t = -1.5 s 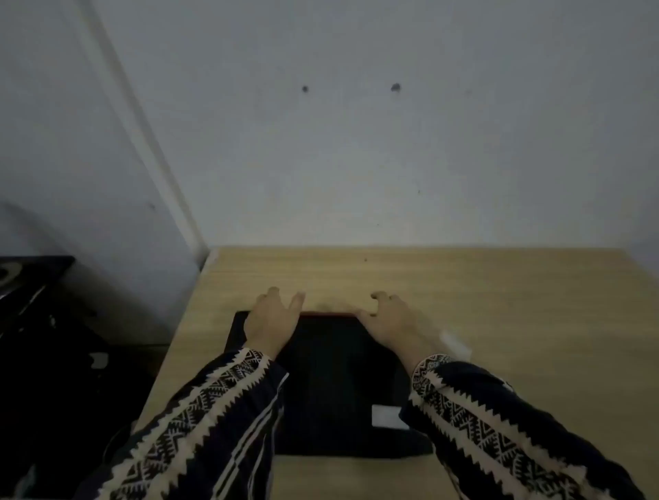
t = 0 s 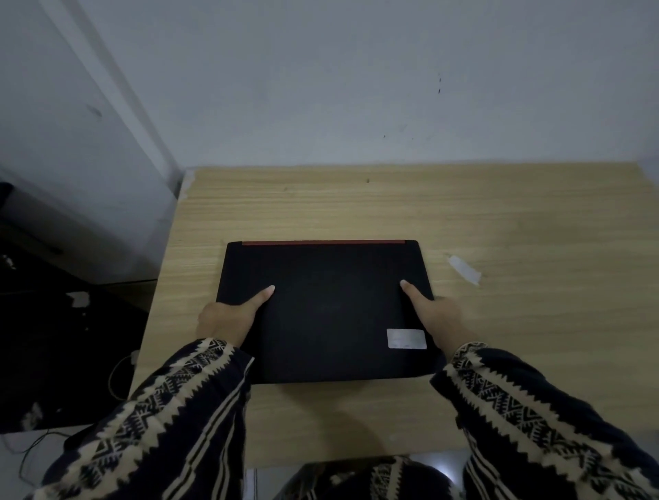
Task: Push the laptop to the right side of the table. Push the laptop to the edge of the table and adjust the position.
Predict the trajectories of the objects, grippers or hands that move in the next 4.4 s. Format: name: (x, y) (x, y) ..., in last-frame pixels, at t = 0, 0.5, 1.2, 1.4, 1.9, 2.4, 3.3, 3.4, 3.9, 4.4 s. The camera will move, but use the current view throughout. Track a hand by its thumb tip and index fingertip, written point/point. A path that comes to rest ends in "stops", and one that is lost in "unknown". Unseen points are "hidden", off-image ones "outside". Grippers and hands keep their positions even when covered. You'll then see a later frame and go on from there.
black laptop with red trim: (327, 307) (348, 288) (516, 252) (558, 248) (611, 231) (623, 206) (610, 205) (608, 204) (604, 200) (603, 200)
left hand: (275, 286)/(240, 317) (285, 266)/(259, 305) (450, 232)/(425, 269) (490, 227)/(463, 261) (545, 202)/(513, 226) (565, 171)/(533, 199) (550, 182)/(530, 209) (550, 181)/(529, 209) (540, 184)/(527, 208) (542, 184)/(527, 208)
right hand: (400, 280)/(410, 309) (427, 264)/(429, 289) (580, 225)/(576, 253) (621, 225)/(615, 254) outside outside outside outside outside outside

